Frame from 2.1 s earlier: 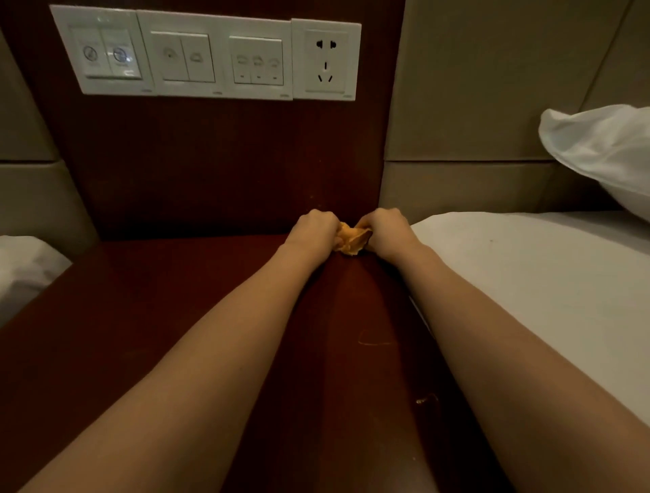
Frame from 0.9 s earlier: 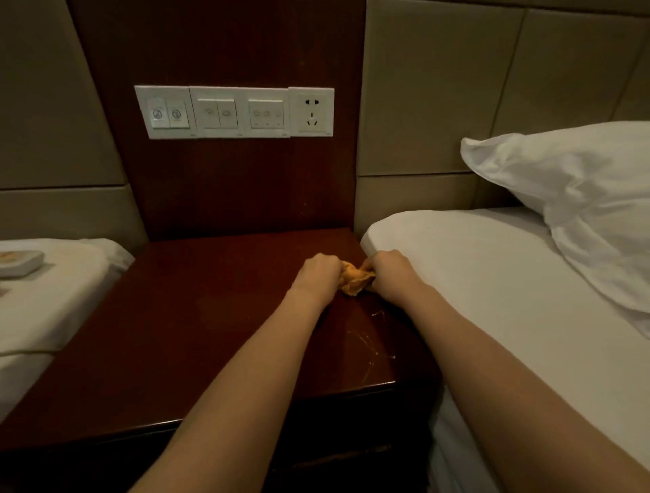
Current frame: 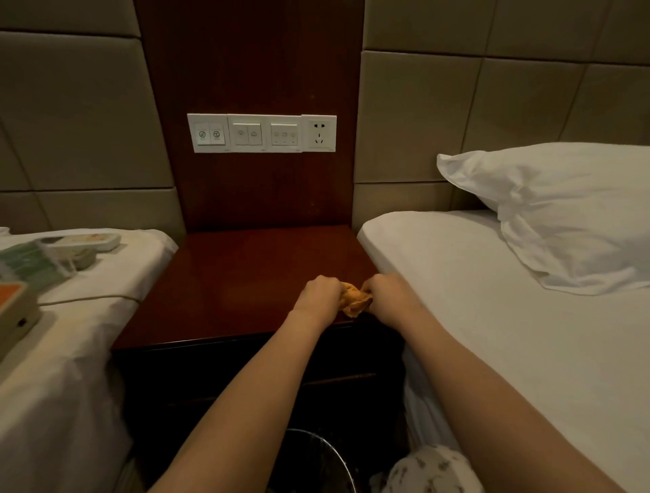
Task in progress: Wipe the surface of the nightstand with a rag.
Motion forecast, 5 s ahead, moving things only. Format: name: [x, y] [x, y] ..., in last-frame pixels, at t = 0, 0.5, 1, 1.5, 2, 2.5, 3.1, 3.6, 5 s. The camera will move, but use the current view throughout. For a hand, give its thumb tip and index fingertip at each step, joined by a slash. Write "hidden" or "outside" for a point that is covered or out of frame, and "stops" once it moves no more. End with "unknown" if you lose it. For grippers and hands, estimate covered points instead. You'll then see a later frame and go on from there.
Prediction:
orange rag: [353, 300] [349, 318] [340, 331] [303, 378] [309, 389] [302, 383] [280, 348] [245, 326] [198, 248]
left hand: [335, 295]/[337, 300] [333, 317]/[334, 320] [323, 331]/[324, 336] [286, 375]/[286, 380] [283, 364]/[297, 350] [285, 396]/[291, 333] [272, 367]/[264, 350] [268, 342]/[242, 326] [133, 247]/[128, 222]
right hand: [371, 297]/[362, 302] [364, 314]/[359, 318] [353, 328]/[346, 324] [309, 380]/[302, 374] [312, 370]/[313, 361] [314, 343]/[297, 340] [317, 315]/[312, 318] [241, 317]/[255, 318] [181, 236]/[206, 239]

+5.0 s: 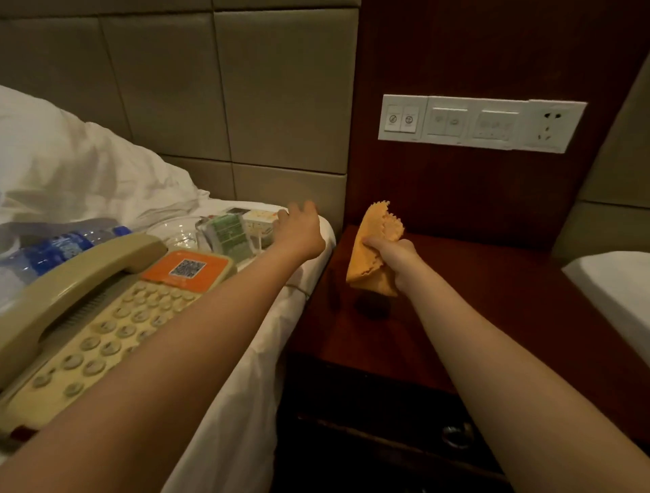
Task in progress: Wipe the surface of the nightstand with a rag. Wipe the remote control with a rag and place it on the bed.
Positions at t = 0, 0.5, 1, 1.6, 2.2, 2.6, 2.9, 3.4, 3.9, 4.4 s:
orange rag: [374, 251] [361, 239] [372, 249] [492, 283] [541, 425] [531, 492] outside outside outside outside
white remote control with display: [256, 217] [254, 214] [307, 211] [479, 310] outside outside outside outside outside outside
left hand: [312, 237]/[309, 208] [287, 226]/[290, 216] [328, 225]/[340, 212] [472, 355]/[499, 305] [500, 467]/[491, 437] outside outside outside outside outside
right hand: [363, 235]/[381, 242] [352, 225]/[372, 230] [360, 231]/[370, 244] [455, 266]/[434, 282] [518, 422]/[490, 425] [513, 489]/outside [522, 479]/outside [471, 480]/[473, 489] outside outside

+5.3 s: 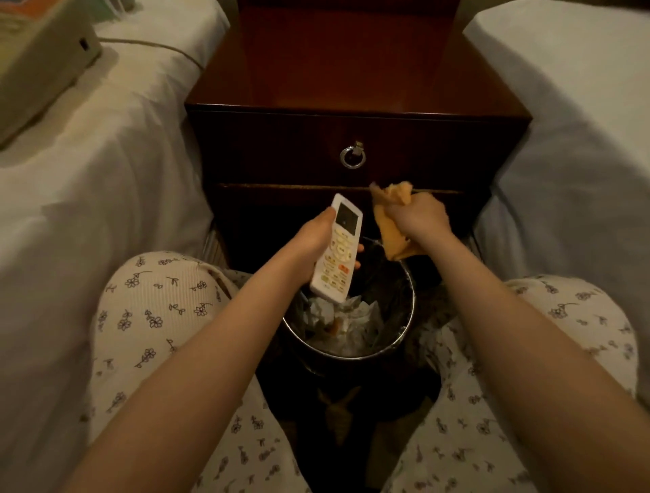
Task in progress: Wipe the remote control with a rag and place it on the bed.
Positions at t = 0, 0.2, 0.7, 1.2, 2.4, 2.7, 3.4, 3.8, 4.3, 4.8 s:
orange rag: [392, 215] [357, 217] [343, 239] [345, 233] [336, 241] [352, 235] [358, 223] [366, 230] [371, 231] [386, 229]
white remote control with display: [338, 248] [344, 269] [327, 256] [311, 235] [311, 239] [320, 241] [333, 257] [348, 278] [344, 293] [345, 282]
left hand: [333, 209]/[349, 225] [340, 212]/[359, 230] [310, 213]/[324, 225] [285, 208]/[287, 215] [303, 213]/[330, 219] [302, 222]/[326, 224] [320, 231]/[336, 240] [369, 260]/[367, 270] [365, 307]/[371, 266] [366, 290]/[358, 247]
right hand: [386, 201]/[394, 209] [350, 196]/[349, 196] [333, 227]/[331, 226] [338, 216]/[339, 219] [328, 221]/[326, 217] [346, 215]/[347, 216] [357, 207]/[357, 202] [374, 229]/[377, 223] [372, 224]/[373, 223] [381, 211]/[384, 222]

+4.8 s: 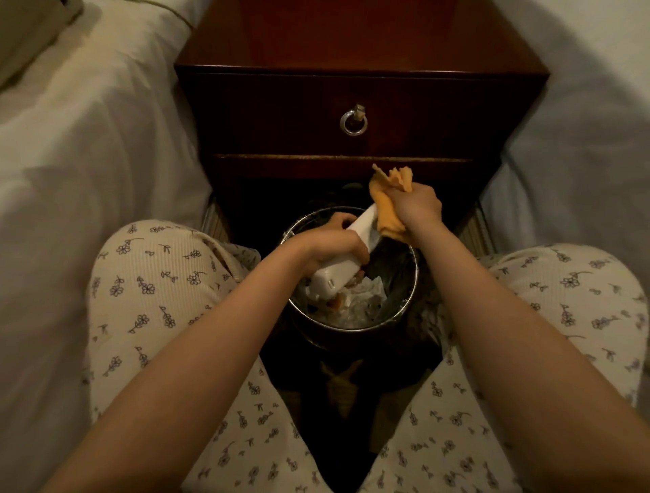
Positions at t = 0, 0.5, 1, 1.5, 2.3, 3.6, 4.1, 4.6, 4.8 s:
orange rag: [389, 200] [387, 188] [367, 202] [351, 213] [353, 186] outside outside outside outside
white remote control with display: [345, 254] [336, 223] [330, 225] [323, 220] [280, 164] outside outside outside outside
left hand: [366, 262]/[359, 219] [329, 182]/[345, 208] [320, 194]/[329, 208] [313, 189]/[319, 203] [285, 130]/[268, 157] outside outside outside outside
right hand: [383, 182]/[387, 194] [385, 168]/[386, 176] [364, 183]/[364, 186] [349, 193]/[347, 195] [344, 160]/[346, 152] outside outside outside outside

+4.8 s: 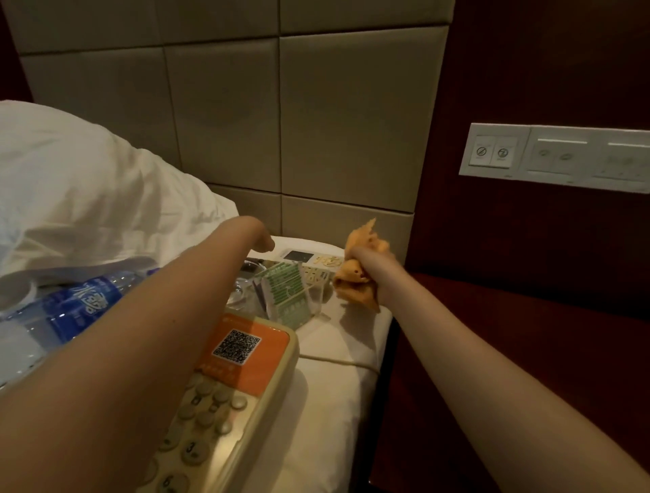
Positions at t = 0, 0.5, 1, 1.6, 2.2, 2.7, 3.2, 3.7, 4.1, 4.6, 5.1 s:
orange rag: [360, 266] [377, 255] [498, 300] outside outside outside outside outside outside outside outside
gray remote control: [308, 274] [309, 232] [439, 251] outside outside outside outside outside outside outside outside
left hand: [265, 245]/[245, 241] [285, 195]/[275, 207] [433, 191]/[416, 172] outside/[634, 432] outside outside outside outside outside outside outside
right hand: [351, 240]/[357, 246] [361, 244]/[369, 244] [474, 276]/[482, 280] outside outside outside outside outside outside outside outside

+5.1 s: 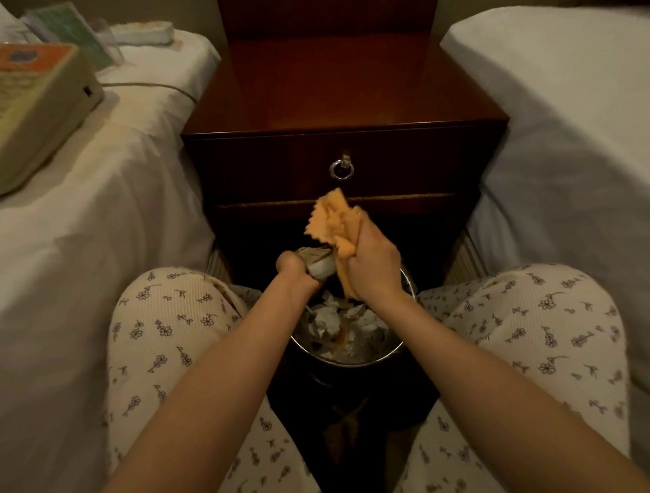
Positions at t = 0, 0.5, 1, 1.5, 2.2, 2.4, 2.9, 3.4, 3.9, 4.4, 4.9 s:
orange rag: [334, 230] [360, 237] [387, 219] [376, 231] [370, 212] [335, 225] [342, 236] [339, 251] [338, 266] [353, 259] [351, 234]
gray remote control: [317, 261] [335, 277] [358, 277] [337, 267] [336, 265] [335, 288] [330, 272] [323, 266] [310, 263] [311, 253] [327, 264]
left hand: [301, 253]/[324, 242] [329, 249]/[348, 261] [376, 260]/[380, 270] [353, 278]/[357, 268] [325, 216]/[356, 242] [335, 223]/[357, 241] [313, 222]/[344, 241] [300, 217]/[333, 236] [276, 221]/[296, 242] [274, 220]/[302, 237] [310, 236]/[332, 249]
right hand: [337, 234]/[348, 206] [351, 223]/[356, 214] [378, 207]/[384, 209] [362, 221]/[368, 223] [361, 193]/[362, 195] [324, 227]/[330, 209] [331, 231]/[336, 216] [327, 240]/[325, 234] [327, 257]/[328, 252] [336, 245]/[342, 243] [340, 225]/[343, 220]

